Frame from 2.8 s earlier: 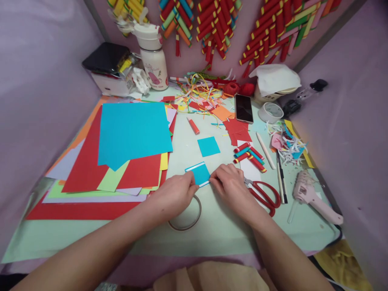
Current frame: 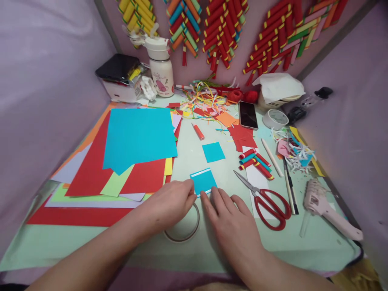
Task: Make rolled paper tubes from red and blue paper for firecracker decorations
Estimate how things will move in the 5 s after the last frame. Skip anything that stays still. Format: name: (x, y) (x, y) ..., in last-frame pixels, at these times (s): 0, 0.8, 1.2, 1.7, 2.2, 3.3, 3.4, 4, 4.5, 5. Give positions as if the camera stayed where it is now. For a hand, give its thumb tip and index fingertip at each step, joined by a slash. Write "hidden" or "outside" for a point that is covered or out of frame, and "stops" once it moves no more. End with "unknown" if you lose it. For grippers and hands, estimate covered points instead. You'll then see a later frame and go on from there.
thin roll of double-sided tape: (181, 221) (180, 222) (181, 222) (180, 222) (182, 221) (184, 218) (190, 223) (190, 209) (188, 198) (186, 193)
red-handled scissors: (261, 196) (261, 198) (260, 199) (237, 213) (232, 211) (247, 213) (246, 213) (263, 198) stops
small blue paper square: (204, 182) (204, 184) (204, 184) (204, 184) (204, 184) (204, 184) (204, 184) (204, 184) (211, 183) (208, 190)
left hand: (195, 193)/(190, 199) (195, 194)/(189, 201) (194, 194)/(189, 201) (193, 194)/(189, 201) (197, 193)/(190, 202) (206, 194)/(199, 197) (215, 195)/(206, 198) (206, 183)/(201, 186) (198, 171)/(193, 177) (195, 169)/(192, 174)
right hand: (217, 210)/(203, 193) (266, 207)/(262, 192) (264, 211)/(264, 202) (245, 223)/(241, 209) (238, 218)/(233, 208) (258, 222)/(250, 211) (258, 222)/(250, 211) (270, 206)/(271, 192) (215, 215)/(210, 199) (217, 190)/(218, 182)

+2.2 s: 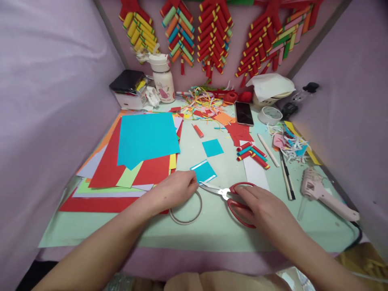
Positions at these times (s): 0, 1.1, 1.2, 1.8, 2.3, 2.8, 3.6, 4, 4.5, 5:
thin roll of double-sided tape: (186, 205) (186, 199) (192, 203) (191, 191) (189, 183) (187, 178) (188, 182) (195, 193) (191, 187) (188, 189)
red-handled scissors: (230, 196) (244, 198) (244, 198) (259, 185) stops
small blue paper square: (204, 172) (204, 172) (204, 172) (204, 172) (210, 172) (208, 179) (205, 176) (206, 179) stops
left hand: (198, 181)/(193, 190) (204, 178)/(199, 183) (211, 178)/(206, 184) (204, 169)/(200, 174) (197, 159)/(194, 166) (194, 158)/(192, 164) (200, 166)/(198, 172) (205, 177)/(206, 181) (202, 166)/(196, 175) (199, 168)/(193, 176)
right hand: (235, 201)/(231, 194) (253, 204)/(247, 196) (254, 204)/(247, 196) (265, 191)/(267, 180) (215, 200)/(210, 187) (216, 180)/(217, 172) (213, 184)/(202, 178) (213, 174)/(213, 178) (215, 163)/(215, 169) (213, 165)/(214, 170)

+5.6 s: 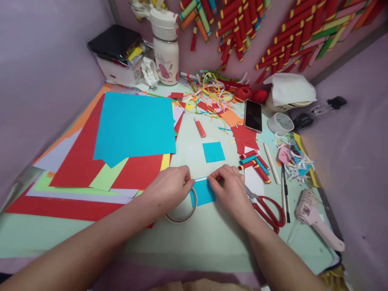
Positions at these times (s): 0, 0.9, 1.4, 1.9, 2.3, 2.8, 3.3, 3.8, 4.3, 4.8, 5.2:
red-handled scissors: (259, 202) (259, 202) (259, 202) (259, 202) (259, 202) (259, 202) (257, 202) (261, 205) (223, 203) (218, 198) (217, 198)
left hand: (193, 178)/(187, 185) (192, 179)/(186, 184) (193, 180)/(187, 184) (193, 180)/(187, 182) (186, 181)/(183, 187) stops
right hand: (212, 176)/(212, 182) (213, 178)/(215, 181) (213, 183)/(207, 180) (209, 193)/(201, 181) (210, 196)/(197, 182) (205, 198)/(193, 181) (259, 205)/(256, 192) (264, 219)/(263, 208) (228, 214)/(227, 199) (224, 208)/(220, 195) (223, 206)/(219, 196)

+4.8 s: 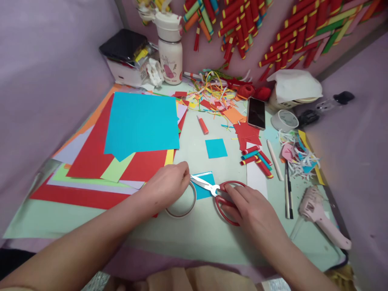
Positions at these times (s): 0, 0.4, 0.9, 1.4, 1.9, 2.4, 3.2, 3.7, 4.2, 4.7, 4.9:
thin roll of double-sided tape: (180, 199) (180, 199) (179, 195) (179, 198) (182, 181) (180, 175) (179, 169) (184, 179) (183, 174) (180, 172) (182, 178)
red-handled scissors: (220, 192) (219, 192) (226, 192) (269, 203) (262, 196) stops
small blue paper square: (204, 185) (204, 185) (204, 185) (204, 185) (204, 185) (199, 185) (199, 151) stops
small blue paper square: (216, 148) (216, 148) (216, 148) (216, 148) (216, 148) (216, 148) (216, 149) (221, 173) (197, 197) (197, 199) (207, 183)
left hand: (188, 174)/(185, 180) (188, 173)/(186, 178) (192, 176)/(191, 179) (195, 176)/(191, 178) (191, 157)/(186, 160) (186, 153)/(184, 155) (181, 146)/(177, 149) (190, 155)/(186, 159) (187, 151)/(183, 154) (183, 149)/(180, 151) (189, 154)/(185, 157)
right hand: (225, 201)/(222, 189) (224, 200)/(221, 190) (234, 202)/(230, 188) (272, 212)/(273, 200) (224, 207)/(217, 190) (192, 196)/(187, 178) (205, 176)/(207, 156) (217, 194)/(216, 183) (196, 201)/(196, 177) (202, 200)/(192, 189) (210, 192)/(201, 183)

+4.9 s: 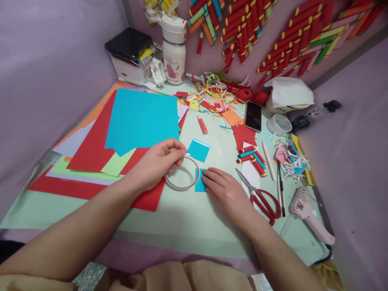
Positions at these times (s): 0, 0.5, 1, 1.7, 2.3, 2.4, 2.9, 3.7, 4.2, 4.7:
thin roll of double-sided tape: (182, 173) (190, 187) (193, 193) (184, 190) (184, 190) (184, 190) (183, 191) (182, 191) (179, 192) (179, 192)
left hand: (190, 151)/(185, 153) (201, 173)/(200, 174) (206, 179)/(205, 178) (199, 169)/(191, 177) (197, 169)/(191, 175) (197, 169)/(191, 175) (196, 169)/(190, 174) (195, 170)/(190, 173) (190, 170)/(185, 176) (190, 171)/(186, 175)
right hand: (207, 189)/(199, 179) (213, 179)/(207, 177) (212, 178)/(212, 183) (214, 171)/(213, 178) (213, 172)/(214, 177) (213, 172)/(214, 177) (212, 172)/(214, 177) (211, 182)/(203, 175) (210, 187)/(199, 173) (210, 187)/(197, 174)

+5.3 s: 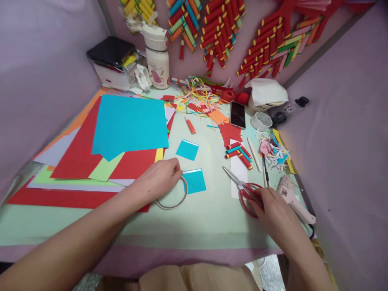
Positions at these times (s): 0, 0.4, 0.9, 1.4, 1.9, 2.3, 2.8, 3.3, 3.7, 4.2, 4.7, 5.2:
thin roll of double-sided tape: (171, 192) (171, 191) (172, 190) (172, 190) (173, 191) (159, 184) (172, 177) (168, 167) (169, 165) (177, 195) stops
red-handled scissors: (244, 189) (220, 189) (212, 186) (210, 185) (209, 185) (227, 181) (241, 183) stops
small blue paper square: (194, 181) (194, 181) (194, 181) (194, 181) (194, 181) (194, 181) (194, 181) (186, 187) (185, 179) (190, 170) stops
left hand: (182, 170)/(177, 175) (182, 170)/(178, 175) (181, 169)/(177, 176) (182, 169)/(177, 175) (182, 169)/(177, 176) (177, 166)/(173, 172) (182, 156)/(178, 160) (175, 147)/(171, 151) (174, 145)/(169, 149) (191, 177)/(188, 181) stops
right hand: (252, 199)/(255, 197) (224, 202)/(222, 190) (215, 193)/(216, 185) (213, 190)/(213, 182) (211, 189)/(212, 182) (230, 188)/(230, 178) (239, 192)/(239, 179) (185, 193)/(182, 177) (189, 187)/(186, 171) (200, 179)/(197, 176) (203, 172)/(196, 169) (203, 177)/(203, 182)

